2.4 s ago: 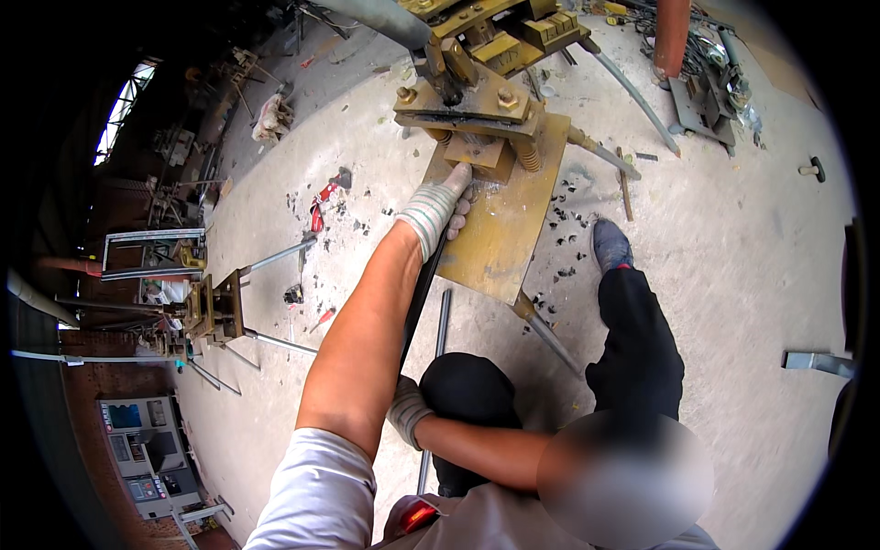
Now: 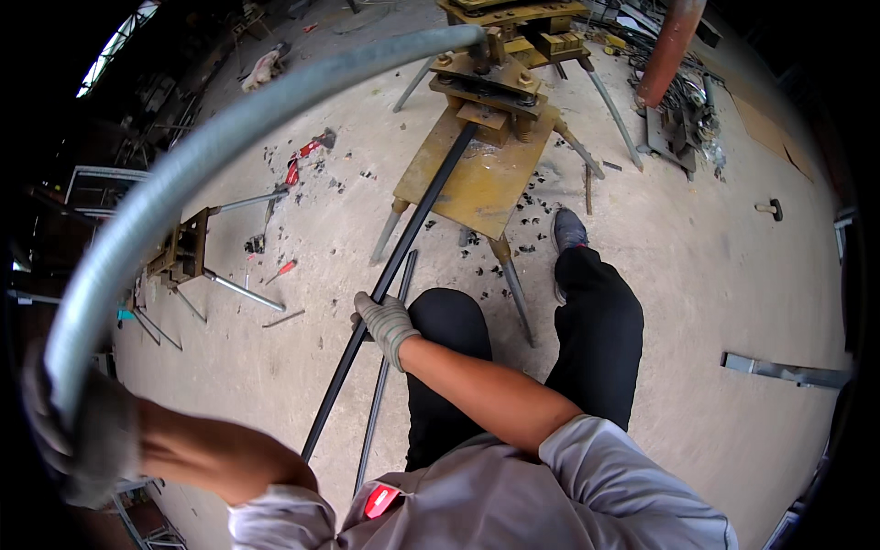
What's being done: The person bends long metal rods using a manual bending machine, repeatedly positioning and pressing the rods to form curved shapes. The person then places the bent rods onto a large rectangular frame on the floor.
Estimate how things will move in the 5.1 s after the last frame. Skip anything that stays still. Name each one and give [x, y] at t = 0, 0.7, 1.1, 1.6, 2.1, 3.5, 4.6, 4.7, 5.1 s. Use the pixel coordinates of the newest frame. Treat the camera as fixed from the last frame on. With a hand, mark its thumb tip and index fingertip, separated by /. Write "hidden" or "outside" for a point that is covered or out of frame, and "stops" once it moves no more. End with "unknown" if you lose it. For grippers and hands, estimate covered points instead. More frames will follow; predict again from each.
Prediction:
long silver lever handle: hidden [351, 214] [338, 208] [250, 183] hidden hidden hidden hidden hidden
long black metal strip: [377, 298] [351, 325] [341, 326] [332, 329] [337, 322] [342, 371] [381, 396] stops
long black metal strip: [380, 385] [380, 385] [380, 385] [380, 385] [380, 385] [380, 385] [366, 396] stops
right hand: [353, 294]/[355, 307] [345, 294]/[345, 310] [335, 297]/[341, 311] [332, 300]/[340, 309] [334, 298]/[340, 308] [342, 320]/[357, 319] [529, 344]/[527, 346] [529, 346]/[527, 348] [517, 346]/[517, 347]

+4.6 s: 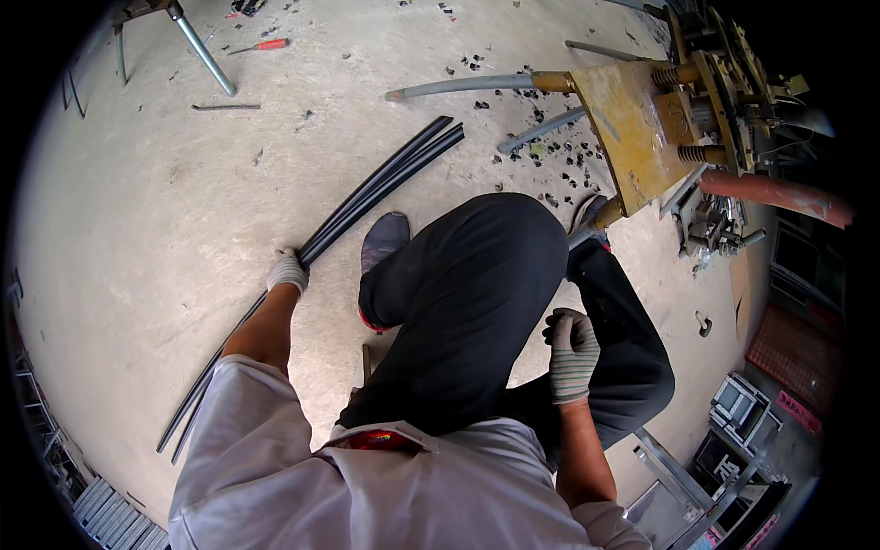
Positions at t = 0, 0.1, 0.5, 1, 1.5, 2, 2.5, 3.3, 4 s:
long black metal strip: [303, 253] [303, 253] [301, 258] [307, 241] [260, 260] [365, 300] [623, 385] hidden hidden
long black metal strip: [309, 258] [308, 257] [304, 261] [313, 246] [270, 267] [400, 315] [658, 416] hidden hidden
left hand: [305, 268]/[294, 253] [304, 266]/[294, 251] [298, 274]/[297, 260] [297, 285]/[279, 252] [255, 312]/[246, 300] [284, 392]/[269, 372] [322, 524]/[278, 477] unknown
right hand: [563, 316]/[555, 314] [558, 316]/[550, 316] [549, 310]/[542, 309] [577, 321]/[574, 316] [554, 261]/[567, 235] [513, 218]/[530, 211] [709, 331]/[722, 292] [803, 474]/[794, 464] [654, 505]/[650, 507]

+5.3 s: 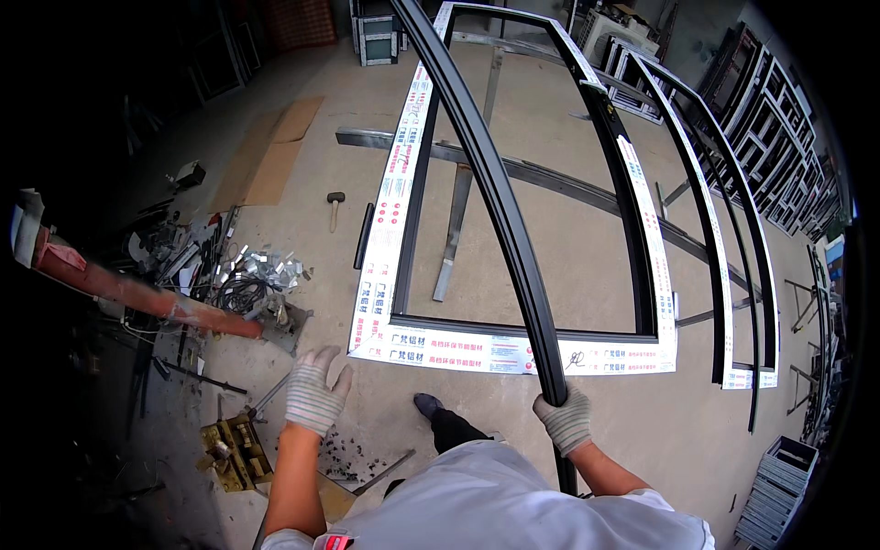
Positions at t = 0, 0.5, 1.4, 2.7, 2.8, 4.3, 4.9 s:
long black metal strip: [520, 254] [575, 214] [548, 212] [538, 154] [536, 154] [507, 136] [456, 98]
long black metal strip: [529, 252] [580, 217] [565, 216] [548, 157] [545, 156] [537, 90] [537, 90]
left hand: [344, 373]/[335, 353] [333, 451]/[327, 450] [279, 410]/[281, 413] [288, 202]/[289, 205] [295, 196]/[296, 199] [427, 115]/[432, 114] [431, 119]/[440, 110]
right hand: [540, 396]/[548, 397] [561, 321]/[571, 326] [548, 266]/[567, 287] [538, 228]/[557, 237] [534, 227]/[553, 236] [497, 188]/[502, 211] [440, 165]/[443, 189]

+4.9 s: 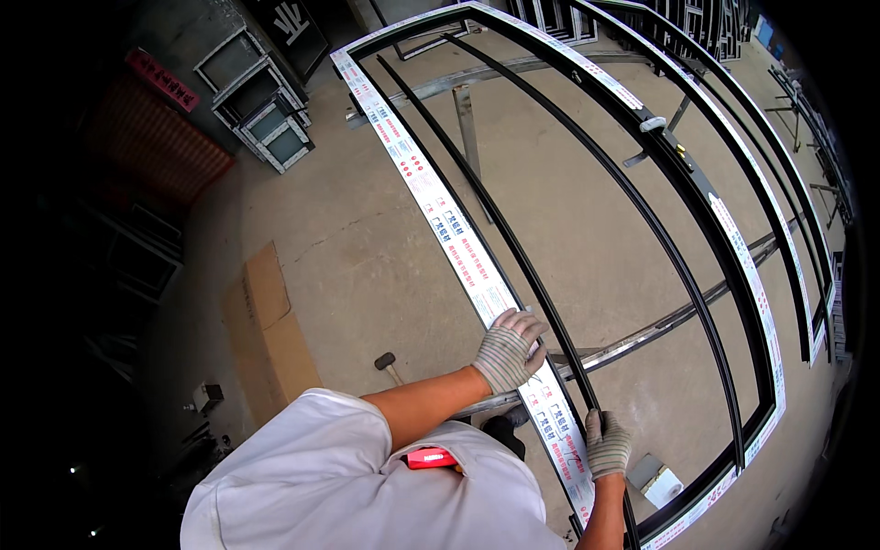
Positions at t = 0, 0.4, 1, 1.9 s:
long black metal strip: [516, 250] [506, 254] [501, 246] [533, 332]
left hand: [540, 349]/[544, 329] [522, 294]/[526, 268] [511, 275]/[517, 254] [500, 260]/[502, 252]
right hand: [593, 413]/[599, 421] [569, 376]/[580, 383] [561, 354]/[572, 366] [539, 346]/[544, 363]

